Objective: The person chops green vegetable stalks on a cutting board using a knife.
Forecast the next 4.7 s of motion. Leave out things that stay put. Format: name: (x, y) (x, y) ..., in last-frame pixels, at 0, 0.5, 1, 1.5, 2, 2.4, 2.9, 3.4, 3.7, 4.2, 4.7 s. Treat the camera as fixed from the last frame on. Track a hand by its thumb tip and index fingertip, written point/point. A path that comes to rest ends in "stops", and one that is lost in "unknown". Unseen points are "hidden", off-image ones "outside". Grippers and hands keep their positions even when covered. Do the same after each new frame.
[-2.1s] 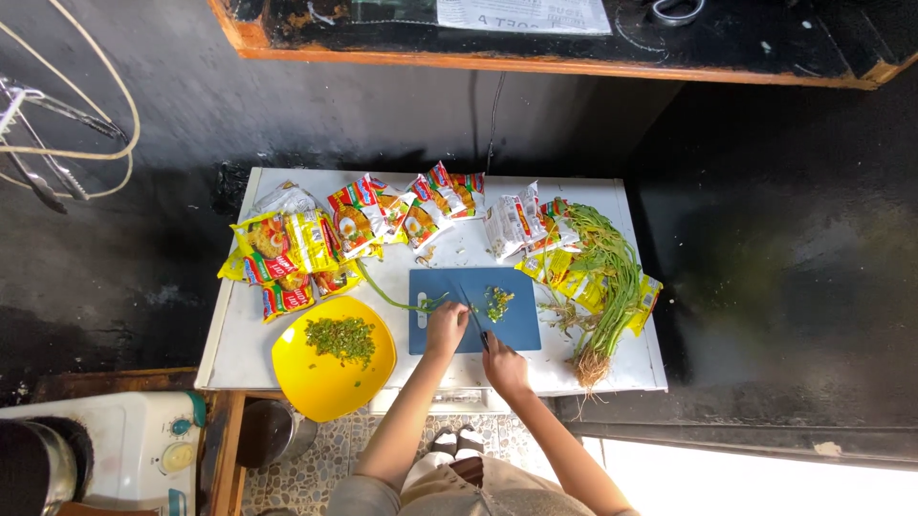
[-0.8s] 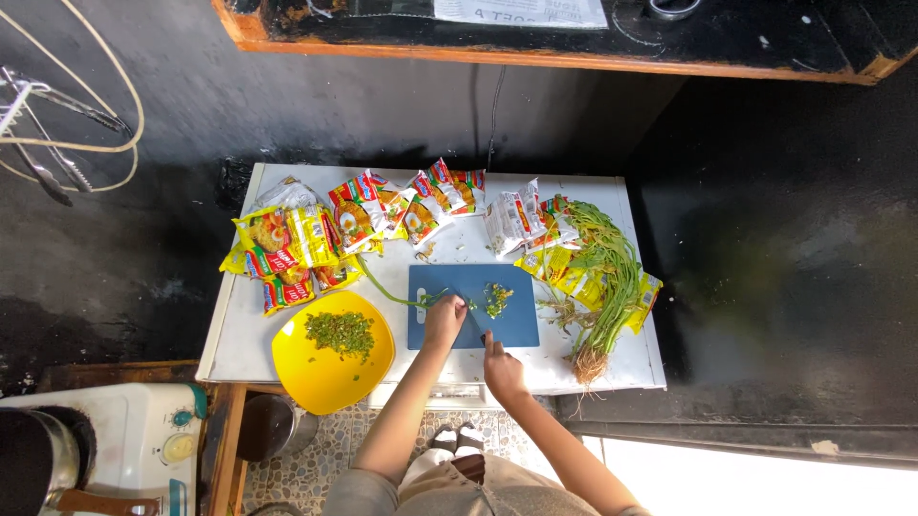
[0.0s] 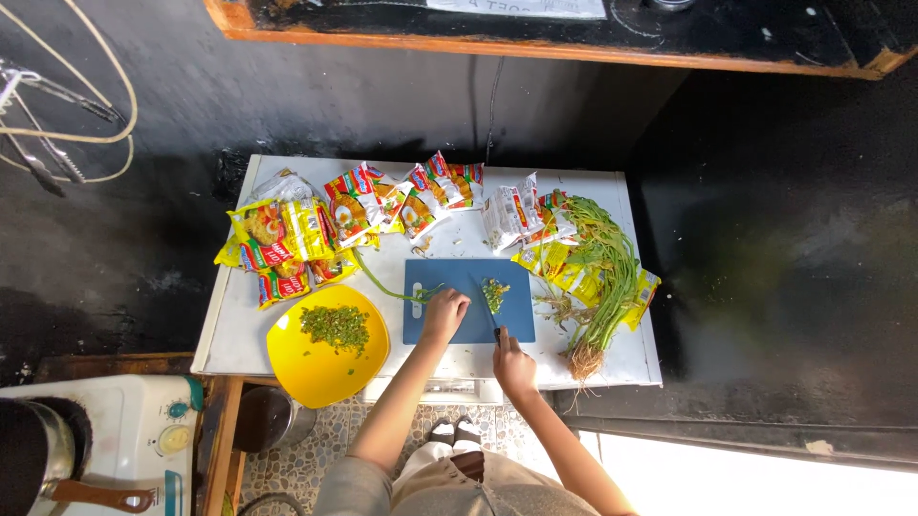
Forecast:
right hand: (498, 347)/(505, 326) (493, 346)/(502, 323) (493, 336)/(497, 307) (499, 340)/(500, 312) (500, 330)/(506, 310) (494, 341)/(503, 317) (493, 341)/(498, 315) (499, 352)/(498, 320) (500, 341)/(506, 317) (500, 337)/(508, 315) (489, 350)/(497, 328)

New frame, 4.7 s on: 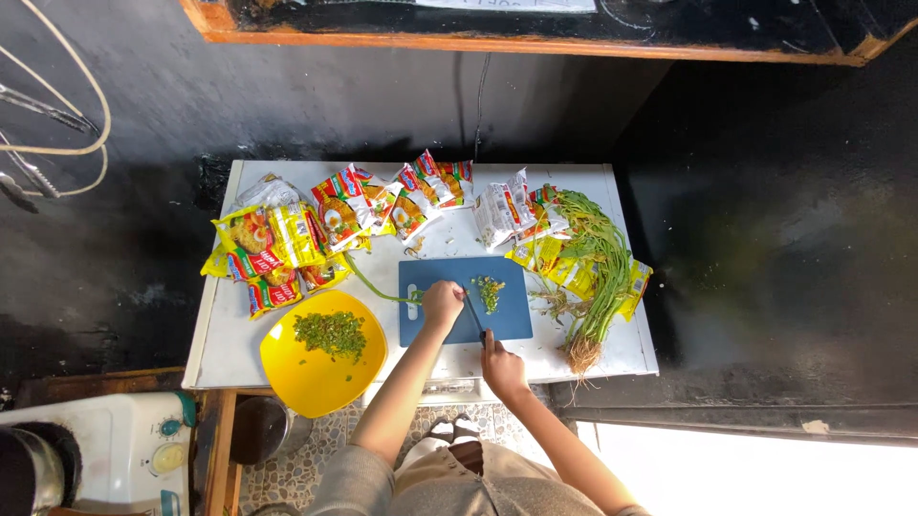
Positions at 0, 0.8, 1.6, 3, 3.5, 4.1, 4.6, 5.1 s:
left hand: (457, 295)/(463, 294) (460, 294)/(461, 293) (460, 294)/(457, 293) (457, 299)/(455, 300) (457, 298)/(456, 298) (457, 299)/(455, 298) (438, 298)/(443, 293) (396, 307)/(402, 302)

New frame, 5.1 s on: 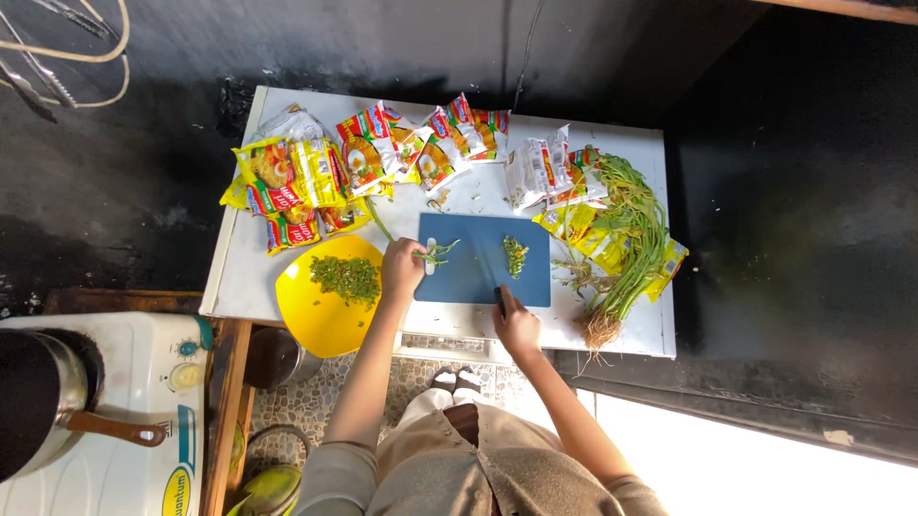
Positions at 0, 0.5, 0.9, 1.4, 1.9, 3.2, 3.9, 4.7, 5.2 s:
left hand: (415, 255)/(422, 251) (454, 251)/(450, 242) (476, 257)/(475, 255) (495, 261)/(494, 261) (495, 259)/(495, 260) (497, 260)/(493, 260) (496, 262)/(493, 262) (493, 265)/(490, 266) (491, 271)/(487, 271)

